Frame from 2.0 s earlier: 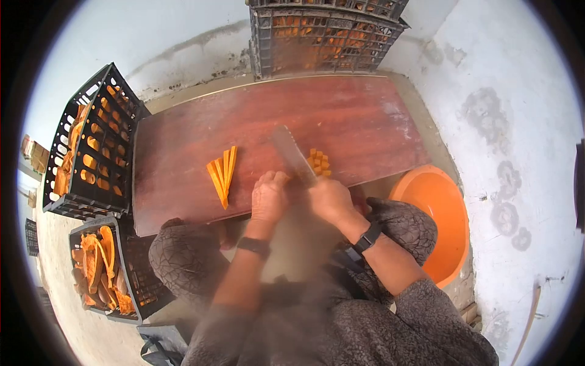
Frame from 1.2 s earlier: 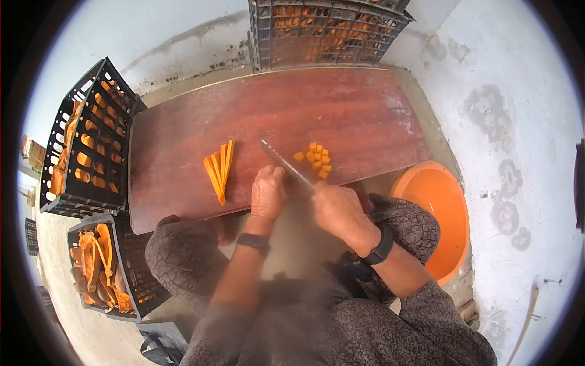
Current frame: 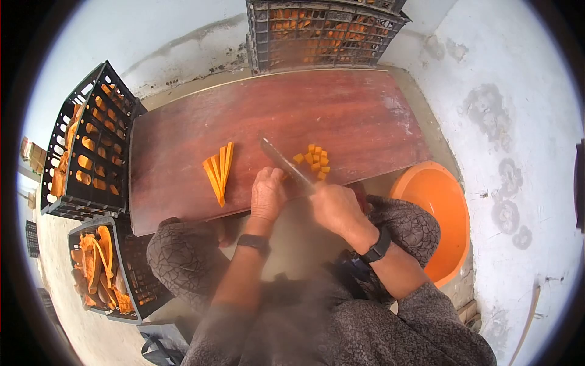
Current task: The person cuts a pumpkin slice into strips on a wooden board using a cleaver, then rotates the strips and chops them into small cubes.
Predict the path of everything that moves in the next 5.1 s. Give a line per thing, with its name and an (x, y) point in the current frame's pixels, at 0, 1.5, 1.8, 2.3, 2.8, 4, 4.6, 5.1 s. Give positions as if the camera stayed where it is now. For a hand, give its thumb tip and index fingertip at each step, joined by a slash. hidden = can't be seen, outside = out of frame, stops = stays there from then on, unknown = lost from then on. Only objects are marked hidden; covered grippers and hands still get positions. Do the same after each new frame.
steel cleaver: (287, 163) (286, 165) (281, 164) (289, 154) (288, 160) (295, 153) (287, 169) (281, 157)
right hand: (315, 197)/(321, 197) (313, 201)/(318, 199) (309, 203)/(310, 199) (312, 190)/(315, 189) (316, 195)/(319, 196) (312, 191)/(318, 186) (311, 204)/(321, 203) (304, 196)/(307, 194)

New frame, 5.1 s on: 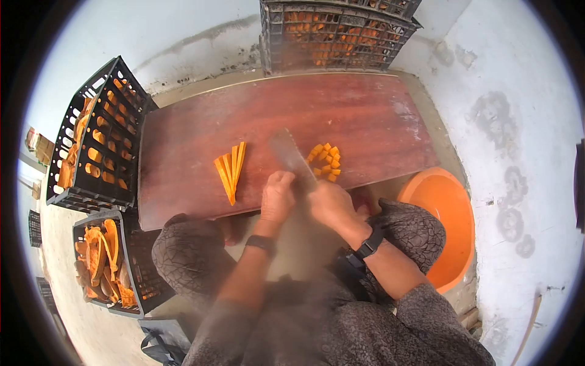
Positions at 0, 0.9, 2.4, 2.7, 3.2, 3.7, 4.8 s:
steel cleaver: (292, 158) (297, 172) (301, 163) (301, 162) (294, 153) (298, 153) (289, 152)
long orange pumpkin strip: (240, 162) (241, 153) (288, 169) stops
left hand: (287, 186)/(291, 178) (244, 169)/(237, 155) (281, 180)/(283, 171) stops
right hand: (315, 197)/(317, 195) (318, 204)/(326, 202) (325, 196)/(334, 195) (328, 199)/(335, 196) (320, 191)/(320, 186) (320, 188)/(330, 188) (312, 186)/(312, 182)

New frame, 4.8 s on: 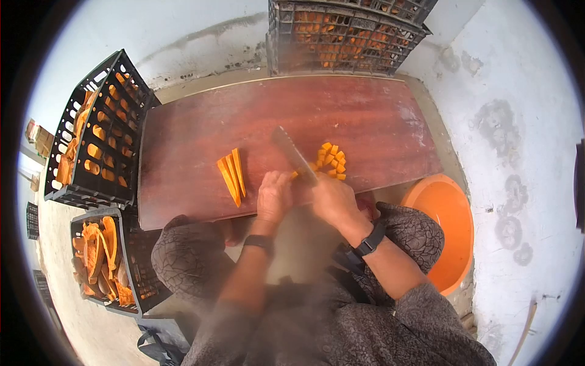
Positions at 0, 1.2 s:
right hand: (318, 191)/(318, 187) (322, 203)/(322, 201)

